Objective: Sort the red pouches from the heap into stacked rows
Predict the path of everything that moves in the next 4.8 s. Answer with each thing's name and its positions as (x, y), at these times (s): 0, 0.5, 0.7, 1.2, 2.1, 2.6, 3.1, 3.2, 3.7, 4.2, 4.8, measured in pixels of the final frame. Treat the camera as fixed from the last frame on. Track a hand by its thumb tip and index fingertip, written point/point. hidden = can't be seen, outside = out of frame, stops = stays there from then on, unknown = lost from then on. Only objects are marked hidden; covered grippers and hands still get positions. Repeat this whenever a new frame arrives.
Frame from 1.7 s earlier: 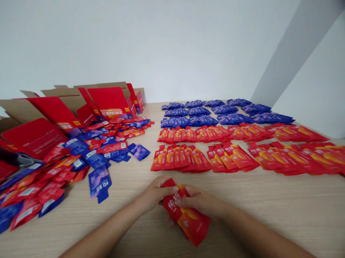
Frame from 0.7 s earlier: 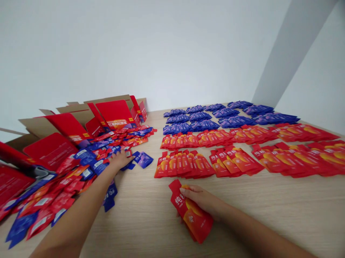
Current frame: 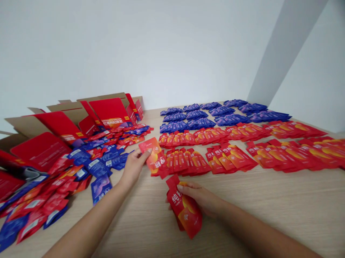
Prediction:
stack of red pouches: (184, 208) (191, 178) (190, 181) (191, 192) (185, 208) (184, 204) (185, 202) (186, 204) (194, 200) (203, 181) (203, 182)
red pouch: (155, 158) (173, 170) (172, 169) (180, 191) hidden hidden hidden hidden hidden hidden hidden
red pouch: hidden hidden hidden hidden (132, 138) (132, 138) (135, 134) (136, 134) (161, 160) (185, 200) (179, 179)
red pouch: hidden hidden hidden hidden hidden hidden hidden hidden (146, 172) (175, 211) (166, 203)
left hand: (151, 149)/(150, 151) (176, 178)/(175, 168) (177, 181)/(176, 173) (182, 190)/(187, 199) (162, 162)/(163, 182) (136, 142)/(129, 141) (131, 139)/(131, 138) (129, 138)/(129, 138) (154, 167)/(155, 166) (167, 209)/(177, 188) (169, 185)/(175, 184)
right hand: (176, 187)/(172, 195) (193, 162)/(189, 161) (192, 163)/(188, 162) (187, 169)/(188, 173) (176, 188)/(174, 188) (176, 191)/(173, 191) (177, 191)/(174, 192) (177, 191)/(174, 191) (186, 180)/(182, 177) (195, 163)/(195, 164) (194, 164)/(194, 165)

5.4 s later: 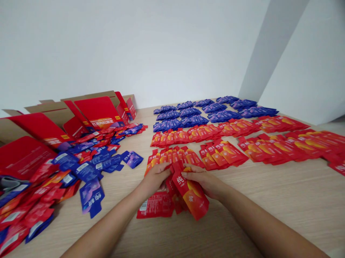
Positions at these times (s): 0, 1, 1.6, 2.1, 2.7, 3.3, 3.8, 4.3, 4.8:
stack of red pouches: (189, 191) (186, 199) (188, 190) (184, 192) (179, 198) (175, 203) (170, 186) (172, 191) (175, 197)
red pouch: (155, 206) (155, 206) (154, 185) (168, 201) (166, 210) hidden hidden hidden hidden
left hand: (176, 168)/(173, 175) (165, 174)/(161, 186) (154, 182)/(159, 180) (168, 178)/(175, 181) (172, 168)/(172, 174) (153, 154)/(151, 163) (140, 137)/(142, 135) (139, 134)/(139, 138) (134, 140)/(136, 143)
right hand: (180, 176)/(177, 171) (175, 180)/(176, 182) (179, 172)/(179, 174) (178, 172)/(177, 167) (173, 188)/(170, 182) (170, 196)/(164, 191) (172, 193)/(164, 193) unknown

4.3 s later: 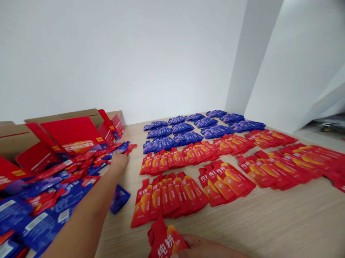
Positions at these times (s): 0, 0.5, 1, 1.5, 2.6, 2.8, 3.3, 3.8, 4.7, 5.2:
stack of red pouches: outside outside outside outside outside outside (189, 242) (198, 223) (202, 217) (202, 213)
red pouch: hidden (121, 175) (148, 234) hidden hidden hidden hidden hidden hidden hidden
red pouch: hidden hidden hidden hidden hidden hidden hidden (103, 185) (175, 218) (171, 211)
red pouch: hidden hidden hidden hidden hidden hidden hidden (86, 197) outside outside
left hand: (127, 158)/(127, 162) (118, 174)/(122, 175) (157, 234)/(162, 220) (166, 230)/(168, 218) (123, 185)/(126, 182) (104, 179)/(99, 176) (100, 181)/(100, 186) (77, 188)/(84, 186) (182, 235)/(183, 208) (173, 224)/(172, 200)

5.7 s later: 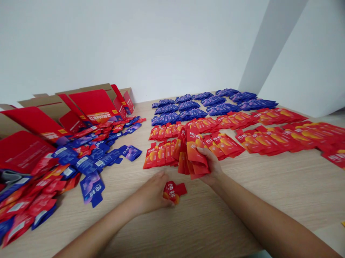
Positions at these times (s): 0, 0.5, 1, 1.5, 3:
stack of red pouches: (192, 152) (183, 168) (178, 172) (171, 175) (162, 184)
red pouch: (165, 183) (155, 171) (153, 168) hidden hidden
right hand: (196, 149)/(192, 149) (186, 169)/(180, 165) (178, 177)/(170, 167) (168, 187)/(169, 160) unknown

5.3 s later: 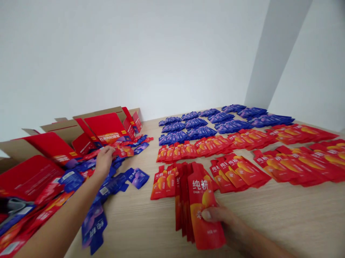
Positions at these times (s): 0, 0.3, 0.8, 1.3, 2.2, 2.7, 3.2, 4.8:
stack of red pouches: (201, 206) (204, 205) (187, 228) (180, 238) (185, 247) (293, 246) outside outside
red pouch: hidden (138, 189) (164, 214) hidden hidden hidden hidden hidden
right hand: (204, 218)/(189, 204) (207, 218)/(191, 203) outside/(177, 216) outside/(172, 207) outside/(183, 212) (289, 251)/(265, 200) outside outside

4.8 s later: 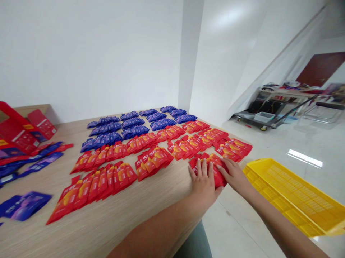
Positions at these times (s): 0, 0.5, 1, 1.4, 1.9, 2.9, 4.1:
stack of red pouches: (209, 170) (206, 168) (209, 170) (209, 168) (208, 166) (205, 170) (204, 174)
left hand: (223, 187)/(211, 163) (219, 183)/(208, 162) (220, 185)/(208, 164) (221, 181)/(209, 161) (219, 181)/(209, 162) unknown
right hand: (218, 166)/(218, 159) (213, 163)/(213, 154) (212, 152)/(211, 154) (215, 154)/(214, 158) (214, 153)/(210, 156) (205, 154)/(203, 155) (198, 147)/(197, 153)

